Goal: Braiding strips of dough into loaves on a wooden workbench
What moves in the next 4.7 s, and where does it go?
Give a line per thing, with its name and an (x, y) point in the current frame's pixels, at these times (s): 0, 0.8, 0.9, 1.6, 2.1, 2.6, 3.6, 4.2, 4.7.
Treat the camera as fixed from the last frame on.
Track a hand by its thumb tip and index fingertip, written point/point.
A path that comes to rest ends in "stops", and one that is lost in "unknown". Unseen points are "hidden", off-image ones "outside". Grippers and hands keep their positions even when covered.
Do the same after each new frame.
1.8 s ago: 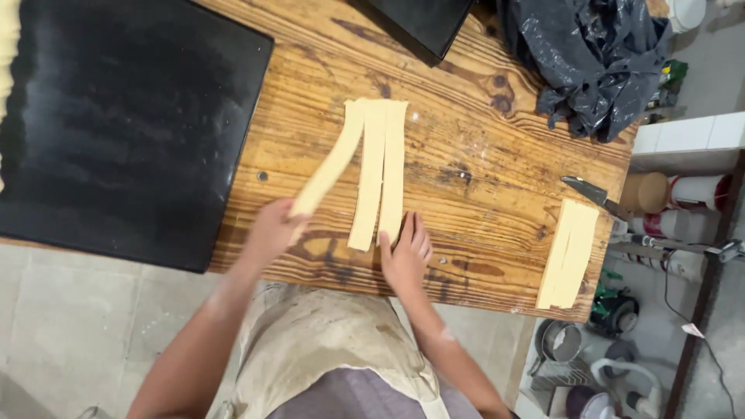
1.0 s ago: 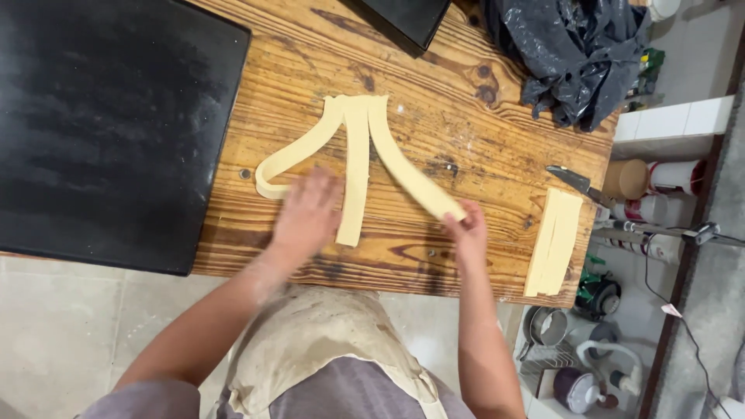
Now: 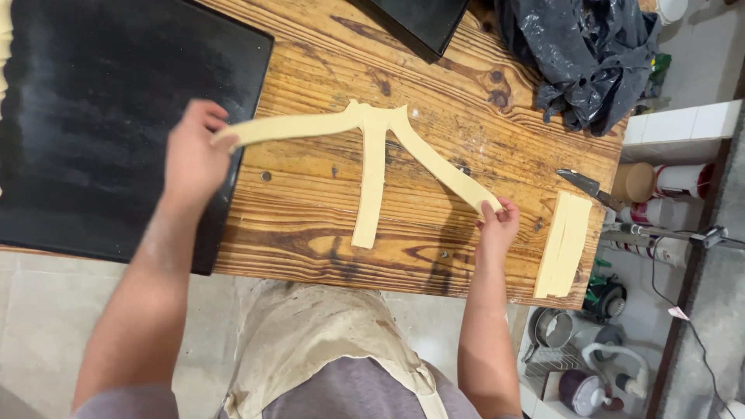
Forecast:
three-strand piece of pale dough: (374, 157) (346, 138) (347, 139) (357, 141) (352, 142) (361, 139) (381, 155) (387, 158) (378, 156)
left hand: (237, 142)/(225, 120) (293, 187)/(283, 152) (306, 193)/(296, 152) (325, 171)/(316, 140) (299, 153)/(293, 125) (254, 135)/(248, 125) (367, 162)/(378, 134) (384, 148)/(395, 117) (340, 156)/(339, 121)
right hand: (483, 203)/(500, 200) (322, 225)/(362, 188) (338, 228)/(375, 192) (394, 139)/(402, 106) (365, 111)/(376, 95) (395, 164)/(403, 149) (423, 212)/(423, 208) (449, 221)/(462, 210) (479, 219)/(489, 209)

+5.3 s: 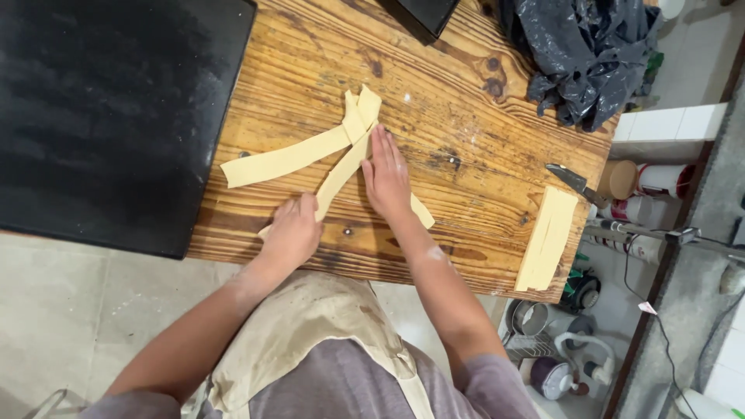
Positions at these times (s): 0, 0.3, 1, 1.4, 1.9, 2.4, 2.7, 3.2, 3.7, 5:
three-strand piece of pale dough: (353, 155) (343, 159) (350, 153) (353, 150) (336, 161) (354, 160) (371, 163) (369, 161) (370, 163) (356, 164)
left hand: (320, 226)/(311, 204) (280, 238)/(274, 211) (287, 187)/(269, 154) (273, 190)/(268, 174) (200, 248)/(197, 237) (341, 247)/(342, 225) (359, 198)/(370, 169) (363, 195)/(377, 167) (372, 155)/(387, 126) (287, 238)/(277, 228)
right hand: (365, 162)/(372, 131) (355, 162)/(358, 133) (360, 108)/(374, 93) (369, 164)/(374, 136) (341, 142)/(340, 110) (396, 226)/(383, 224) (387, 232)/(411, 219) (418, 257)/(417, 264) (424, 225)/(436, 218) (360, 235)/(364, 207)

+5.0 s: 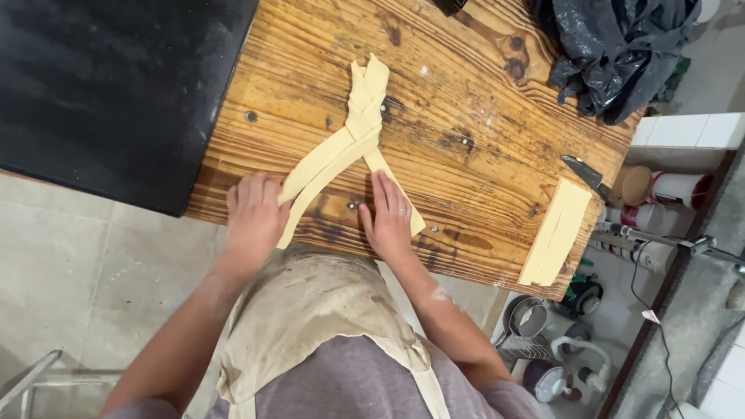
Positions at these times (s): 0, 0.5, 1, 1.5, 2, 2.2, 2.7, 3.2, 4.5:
three-strand piece of pale dough: (362, 134) (358, 137) (359, 148) (359, 147) (360, 151) (361, 145) (363, 112) (365, 111) (362, 121)
left hand: (286, 205)/(276, 194) (239, 192)/(235, 173) (344, 255)/(338, 229) (346, 198)/(354, 168) (381, 109)/(367, 79) (375, 100)/(373, 60) (368, 156)/(375, 130) (375, 159)/(384, 125) (374, 205)/(378, 178)
right hand: (361, 209)/(368, 179) (327, 193)/(324, 161) (376, 201)/(366, 186) (403, 235)/(410, 229) (408, 219)/(420, 208) (407, 217)/(409, 209) (408, 205)/(413, 199) (420, 205)/(432, 192) (445, 186)/(455, 176)

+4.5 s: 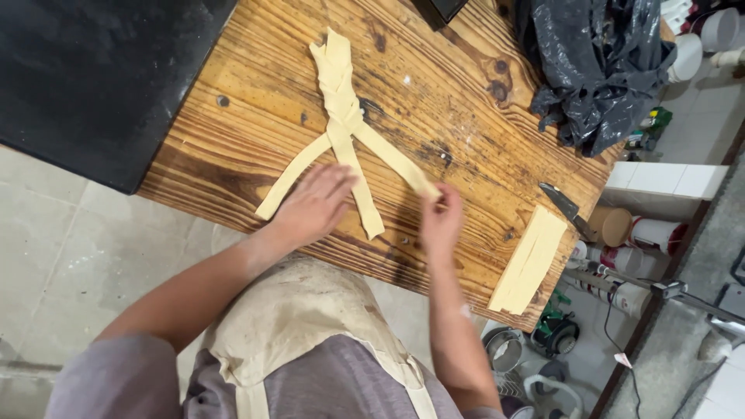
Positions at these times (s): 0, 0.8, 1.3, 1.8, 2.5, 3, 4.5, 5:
three-strand piece of pale dough: (342, 119) (341, 125) (346, 126) (348, 124) (346, 125) (344, 131) (350, 132) (346, 142)
left hand: (344, 204)/(352, 176) (274, 188)/(266, 171) (235, 152)/(229, 146) (332, 212)/(339, 178) (351, 206)/(364, 175) (316, 224)/(304, 199) (342, 225)/(366, 204) (315, 232)/(310, 205)
right hand: (419, 195)/(431, 186) (344, 186)/(352, 152) (396, 203)/(408, 179) (383, 205)/(374, 207) (424, 199)/(440, 196) (330, 231)/(327, 217) (381, 215)/(394, 209) (337, 236)/(333, 229)

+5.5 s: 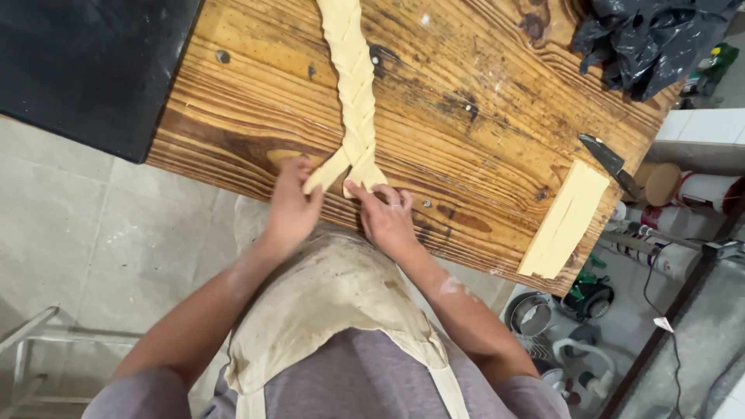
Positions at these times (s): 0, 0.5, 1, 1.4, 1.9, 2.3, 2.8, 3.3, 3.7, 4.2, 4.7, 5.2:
three-strand piece of pale dough: (356, 93) (359, 101) (357, 97) (356, 95) (354, 97) (358, 99) (362, 92) (348, 93) (368, 94) (259, 66) outside outside
left hand: (323, 192)/(314, 168) (361, 199)/(368, 187) (351, 203)/(360, 194) (332, 199)/(338, 187) (343, 196)/(337, 187) (354, 202)/(356, 196) (350, 208)/(364, 194) (345, 173)/(330, 149) (365, 195)/(347, 155) (244, 172)/(234, 105) outside outside
right hand: (367, 206)/(354, 189) (368, 198)/(382, 185) (382, 194)/(382, 181) (371, 205)/(357, 191) (373, 204)/(359, 189) (373, 208)/(357, 194) (382, 215)/(366, 196) (333, 34)/(380, 6) (392, 48)/(424, 12) outside outside (222, 99)/(236, 69)

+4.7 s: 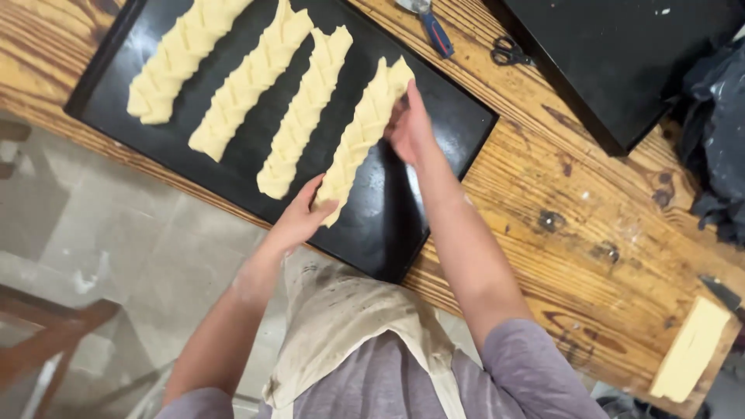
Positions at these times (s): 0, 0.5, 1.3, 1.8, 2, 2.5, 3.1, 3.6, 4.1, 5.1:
slit rectangular piece of pale dough: (690, 349) (690, 349) (690, 349) (684, 359) (686, 360) (742, 383) (573, 260) (552, 248) (551, 249) (546, 243)
left hand: (339, 206)/(325, 175) (295, 195)/(305, 184) unknown
right hand: (411, 79)/(381, 91) (470, 253)/(487, 237) (722, 357)/(735, 353) (719, 321)/(724, 318) (722, 326)/(726, 327) outside (656, 235)/(675, 212) (574, 316)/(595, 300) (567, 308)/(585, 300) (663, 334)/(662, 331)

